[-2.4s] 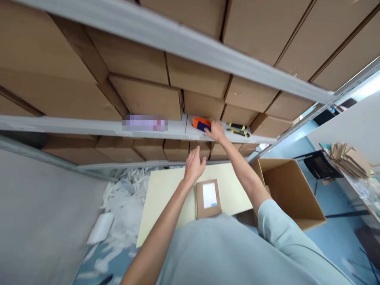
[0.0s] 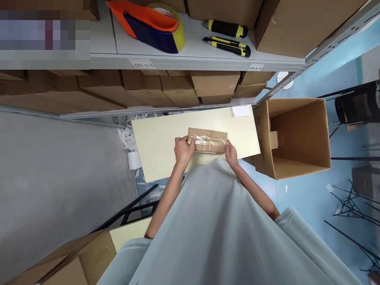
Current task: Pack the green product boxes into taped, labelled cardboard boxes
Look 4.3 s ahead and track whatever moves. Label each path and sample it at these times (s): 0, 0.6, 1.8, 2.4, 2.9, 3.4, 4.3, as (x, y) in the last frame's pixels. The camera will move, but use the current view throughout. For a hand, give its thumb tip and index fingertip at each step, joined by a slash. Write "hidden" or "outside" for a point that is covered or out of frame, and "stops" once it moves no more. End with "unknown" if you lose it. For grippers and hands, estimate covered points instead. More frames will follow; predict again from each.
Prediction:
left hand: (193, 137)/(192, 139) (206, 144)/(191, 142) (193, 147)/(191, 144) (189, 159)/(188, 151) (193, 160)/(193, 150) (205, 145)/(190, 130) (233, 119)/(230, 118)
right hand: (227, 141)/(225, 139) (211, 142)/(224, 136) (218, 142)/(216, 143) (221, 152)/(219, 145) (220, 153)/(218, 145) (235, 142)/(236, 137) (241, 117)/(241, 114)

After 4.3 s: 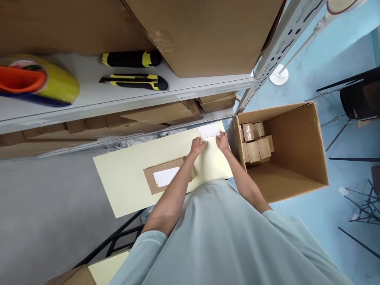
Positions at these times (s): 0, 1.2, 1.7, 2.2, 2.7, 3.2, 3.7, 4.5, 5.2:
white adhesive label: (209, 131) (210, 129) (220, 129) (225, 127) (225, 128) (236, 136) (184, 180) (93, 243) (76, 250)
left hand: (205, 141)/(203, 138) (202, 134)/(203, 135) (215, 137)/(214, 127) (216, 140)/(219, 128) (215, 140)/(219, 129) (224, 139)/(224, 137) (185, 191)/(187, 192) (71, 282)/(110, 248) (77, 272)/(95, 258)
right hand: (217, 136)/(218, 131) (214, 131)/(216, 127) (227, 125)/(226, 127) (234, 124)/(233, 128) (234, 125)/(232, 129) (237, 145)/(234, 145) (188, 186)/(188, 181) (111, 243)/(129, 222) (97, 249)/(113, 228)

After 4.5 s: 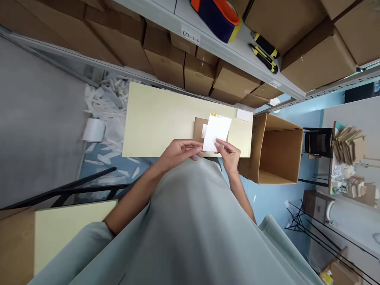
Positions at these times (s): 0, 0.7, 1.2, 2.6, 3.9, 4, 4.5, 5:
white adhesive label: (216, 133) (201, 133) (193, 135) (207, 145) (198, 137) (199, 131) (214, 139) (214, 147)
label backing paper: hidden hidden hidden (200, 152) (67, 57) hidden hidden hidden
left hand: (207, 148)/(204, 149) (197, 148)/(194, 151) (194, 153)/(196, 154) (201, 151)/(199, 150) (94, 66)/(81, 59) (148, 90)/(144, 86) (214, 140)/(206, 140) (213, 145)/(206, 145)
right hand: (215, 142)/(214, 139) (203, 143)/(205, 138) (201, 149)/(199, 152) (205, 153)/(202, 154) (210, 141)/(208, 144) (211, 139)/(209, 142) (208, 154)/(204, 155) (217, 150)/(216, 154)

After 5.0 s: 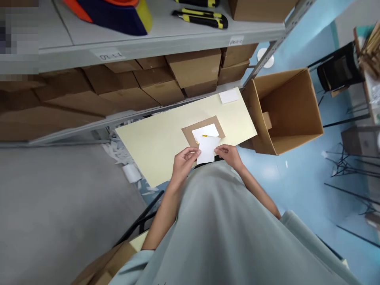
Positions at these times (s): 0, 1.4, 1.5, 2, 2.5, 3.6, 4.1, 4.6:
small taped cardboard box: (203, 131) (203, 131) (203, 131) (203, 131) (203, 131) (200, 134) (207, 129) (266, 142)
white adhesive label: (207, 149) (206, 136) (206, 137) (207, 136) (204, 135) (201, 135) (208, 128) (268, 144)
left hand: (201, 150)/(198, 152) (199, 131)/(200, 133) (199, 131)/(200, 132) (200, 131)/(201, 130) (204, 143)/(201, 130) (198, 141)/(195, 132) unknown
right hand: (213, 149)/(214, 152) (204, 143)/(203, 145) (204, 143)/(204, 144) (205, 142)/(204, 145) (206, 138)/(206, 128) (210, 135)/(209, 124) (219, 136)/(220, 124) (268, 156)/(278, 150)

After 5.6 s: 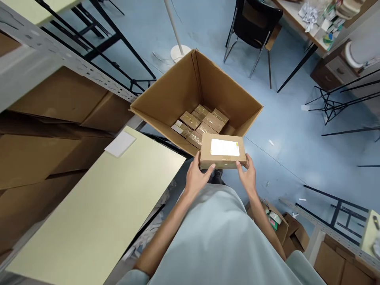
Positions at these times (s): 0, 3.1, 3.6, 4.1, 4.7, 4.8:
small taped cardboard box: (223, 150) (200, 128) (200, 131) (200, 131) hidden hidden
left hand: (212, 165)/(200, 151) (199, 132)/(198, 128) (196, 136)/(198, 128) (171, 166)/(173, 156) outside outside
right hand: (238, 161)/(246, 152) (193, 124)/(195, 122) (188, 123)/(190, 124) (166, 165)/(166, 161) outside outside

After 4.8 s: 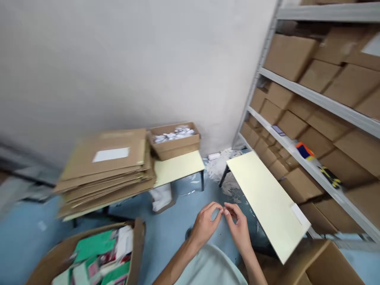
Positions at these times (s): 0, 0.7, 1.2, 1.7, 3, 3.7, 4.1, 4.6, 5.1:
green product box: hidden outside outside outside outside outside outside (155, 238) (230, 188)
left hand: (221, 209)/(223, 213) (31, 279)/(42, 270) outside/(3, 284) outside outside outside outside (142, 255)/(150, 249) (215, 188)/(215, 187)
right hand: (225, 209)/(222, 206) (22, 278)/outside outside outside outside outside outside (140, 241)/(138, 234) (242, 190)/(242, 189)

